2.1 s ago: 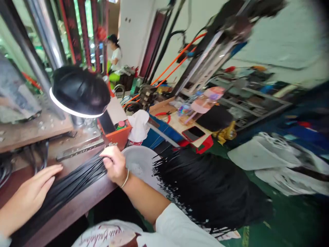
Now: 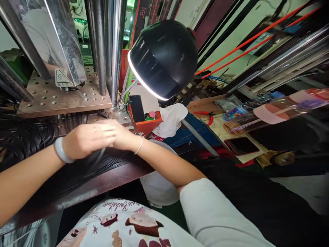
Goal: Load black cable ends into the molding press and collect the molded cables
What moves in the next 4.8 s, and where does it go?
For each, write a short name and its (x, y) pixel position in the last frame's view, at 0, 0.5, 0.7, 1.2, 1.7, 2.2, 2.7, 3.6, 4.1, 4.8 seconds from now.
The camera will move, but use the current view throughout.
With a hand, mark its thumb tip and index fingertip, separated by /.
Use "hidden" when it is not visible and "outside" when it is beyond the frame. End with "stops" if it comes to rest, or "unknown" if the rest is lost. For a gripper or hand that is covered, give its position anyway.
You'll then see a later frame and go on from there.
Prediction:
small bunch of black cables: (95, 156) (73, 129) (74, 133) (93, 140) (107, 158) (104, 159) (105, 161) (111, 161) (107, 162) (109, 161)
left hand: (104, 142)/(113, 145) (96, 119)/(97, 117) (95, 121)/(95, 122) (100, 128)/(102, 129) unknown
right hand: (103, 138)/(97, 131) (105, 141)/(103, 132) (101, 129)/(101, 132) (107, 134)/(109, 139) (109, 144)/(107, 147) (110, 149)/(104, 150) (112, 141)/(107, 141) (114, 141)/(112, 145) stops

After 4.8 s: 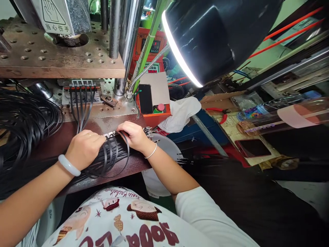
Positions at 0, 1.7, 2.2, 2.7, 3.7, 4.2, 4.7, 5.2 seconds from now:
small bunch of black cables: (114, 152) (108, 151) (105, 148) (101, 144) (102, 155) (113, 150) stops
left hand: (100, 139)/(103, 142) (87, 132)/(96, 126) (81, 133)/(91, 129) unknown
right hand: (119, 131)/(117, 135) (115, 124)/(110, 120) (92, 124)/(91, 127) (82, 116)/(81, 116) (93, 140)/(96, 141) (142, 124)/(138, 125) (144, 120)/(141, 121) (122, 128)/(121, 130)

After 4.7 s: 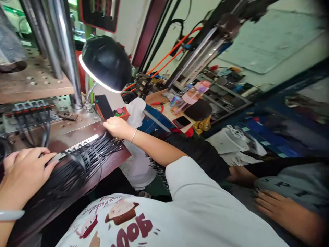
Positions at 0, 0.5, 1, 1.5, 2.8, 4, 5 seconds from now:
slotted metal jig bar: (30, 110) (30, 110) (30, 110) (30, 110) (30, 110) (57, 130) (51, 127)
small bunch of black cables: (34, 130) (34, 130) (34, 130) (34, 130) (34, 130) (59, 146) hidden
left hand: (53, 158)/(54, 157) (56, 162)/(58, 160) (57, 161)/(58, 159) (44, 156)/(47, 154) (45, 157)/(48, 156) (39, 136)/(34, 135) unknown
right hand: (109, 126)/(107, 128) (90, 139)/(90, 141) (123, 129)/(121, 131) (108, 134)/(106, 134) (92, 138)/(92, 141) (60, 122)/(65, 127) (93, 141)/(91, 141)

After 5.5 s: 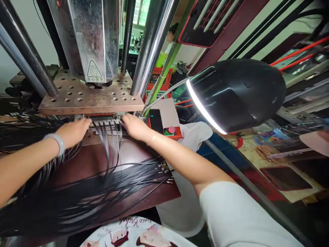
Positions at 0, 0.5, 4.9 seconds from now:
slotted metal jig bar: (107, 133) (107, 133) (134, 143)
small bunch of black cables: (109, 144) (103, 142) (104, 139)
right hand: (123, 124)/(121, 124) (116, 118)/(109, 116) (149, 150)/(146, 142)

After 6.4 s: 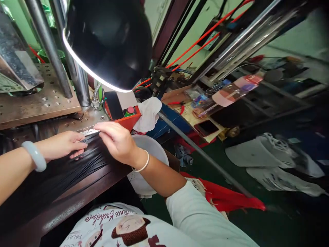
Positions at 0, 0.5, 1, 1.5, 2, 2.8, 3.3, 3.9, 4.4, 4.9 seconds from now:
slotted metal jig bar: (88, 132) (86, 133) (73, 148) (68, 166) stops
small bunch of black cables: hidden hidden (24, 149) (40, 153) (86, 169) (87, 172) (91, 180) (87, 180) stops
left hand: (95, 146)/(81, 151) (77, 146)/(82, 137) (55, 127)/(62, 126) (65, 134)/(69, 131) (67, 155)/(76, 154) (67, 160)/(74, 159) (59, 166)/(65, 167) (58, 160)/(69, 157) (59, 165)/(70, 164) (58, 169)/(68, 167)
right hand: (103, 132)/(93, 130) (97, 137)/(95, 138) (85, 146)/(83, 143) (69, 148)/(74, 150) (84, 153)/(82, 157) (81, 155)/(81, 158) (83, 161)/(83, 165) (86, 157)/(89, 163) (89, 159)/(85, 163) (89, 161)/(88, 164)

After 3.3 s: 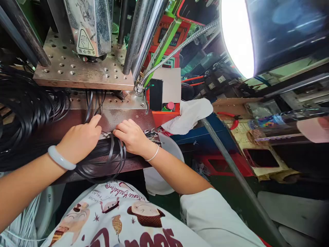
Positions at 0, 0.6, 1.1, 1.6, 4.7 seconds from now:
small bunch of black cables: (94, 104) (94, 104) (94, 104) (94, 104) (106, 113)
left hand: (97, 132)/(99, 135) (100, 126)/(106, 128) (100, 131)/(107, 134) (98, 134)/(105, 136) unknown
right hand: (116, 136)/(114, 139) (120, 134)/(119, 139) (122, 136)/(117, 138) (122, 137)/(118, 140) (112, 81)/(111, 83)

